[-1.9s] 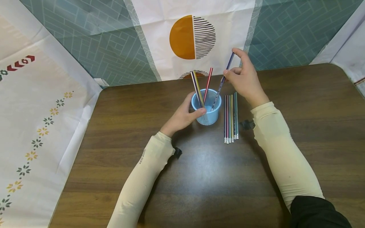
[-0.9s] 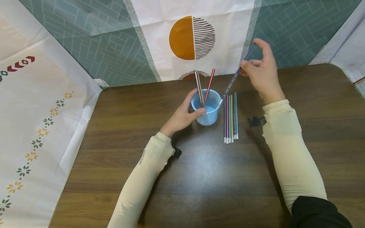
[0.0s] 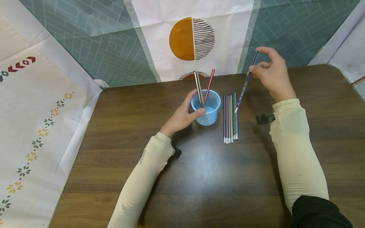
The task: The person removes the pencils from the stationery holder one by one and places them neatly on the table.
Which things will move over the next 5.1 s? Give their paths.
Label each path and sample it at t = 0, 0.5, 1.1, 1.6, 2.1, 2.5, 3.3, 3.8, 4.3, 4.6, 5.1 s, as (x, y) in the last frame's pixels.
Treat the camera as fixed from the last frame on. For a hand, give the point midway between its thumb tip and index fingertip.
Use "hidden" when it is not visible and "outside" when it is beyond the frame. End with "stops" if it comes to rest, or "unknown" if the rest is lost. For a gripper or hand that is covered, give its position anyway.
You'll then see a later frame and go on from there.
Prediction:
dark blue pencil: (246, 82) (246, 91) (241, 106) (243, 109) (241, 112) (239, 118) (240, 121) (240, 120) stops
right hand: (251, 58) (247, 66) (243, 80) (244, 83) (240, 87) (237, 91) (236, 96) stops

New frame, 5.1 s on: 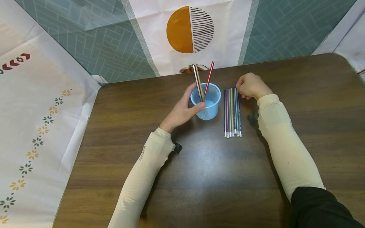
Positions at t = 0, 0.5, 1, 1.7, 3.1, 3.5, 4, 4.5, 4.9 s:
red pencil: (208, 82) (208, 82) (208, 82) (208, 82) (216, 79) (220, 75) (232, 66) (240, 61) (250, 59)
right hand: (237, 88) (237, 88) (237, 87) (220, 67) (215, 67) (221, 60) (235, 50) (247, 41) (264, 32)

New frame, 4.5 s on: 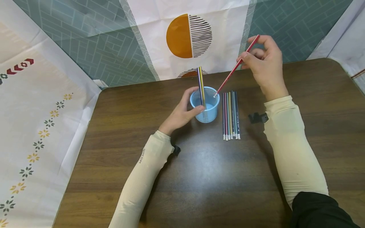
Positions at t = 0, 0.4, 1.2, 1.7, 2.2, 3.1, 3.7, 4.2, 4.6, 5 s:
red pencil: (237, 66) (246, 64) (244, 83) (246, 97) (243, 106) (241, 112) (241, 113) stops
right hand: (244, 47) (259, 38) (247, 57) (244, 72) (242, 81) (239, 88) stops

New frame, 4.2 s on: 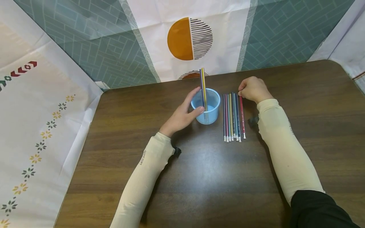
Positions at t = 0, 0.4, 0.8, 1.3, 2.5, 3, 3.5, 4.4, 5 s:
yellow pencil: (205, 89) (205, 89) (205, 89) (205, 89) (205, 89) (205, 89) (205, 91) (211, 87) (221, 81)
right hand: (238, 92) (238, 92) (240, 91) (240, 92) (239, 91) (221, 76) (203, 82) (210, 82) (220, 67)

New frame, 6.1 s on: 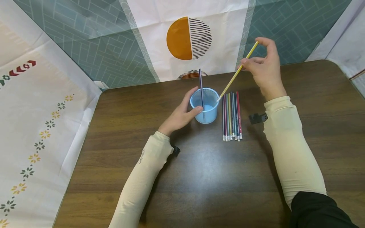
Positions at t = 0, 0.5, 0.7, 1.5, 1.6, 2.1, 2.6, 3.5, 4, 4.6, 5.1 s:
yellow pencil: (238, 71) (245, 85) (247, 93) (247, 114) (246, 114) (244, 114) (244, 115) (243, 114) stops
right hand: (248, 49) (248, 62) (247, 69) (243, 90) (243, 90) (241, 92) (239, 92) (239, 92) (238, 92) (234, 84) (212, 73)

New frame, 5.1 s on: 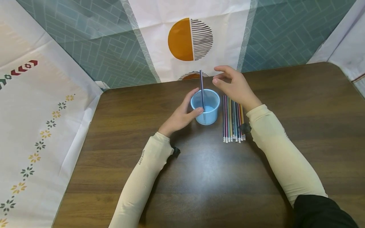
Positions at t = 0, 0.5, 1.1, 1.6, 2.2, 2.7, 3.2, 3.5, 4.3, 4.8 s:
black and white striped pencil: (202, 91) (202, 91) (206, 90) (210, 88) (218, 83) (225, 79) (234, 75) (238, 78) (249, 97) (248, 107)
right hand: (213, 74) (200, 77) (202, 74) (208, 69) (220, 60) (231, 53) (245, 48) (247, 51) (249, 71) (245, 84)

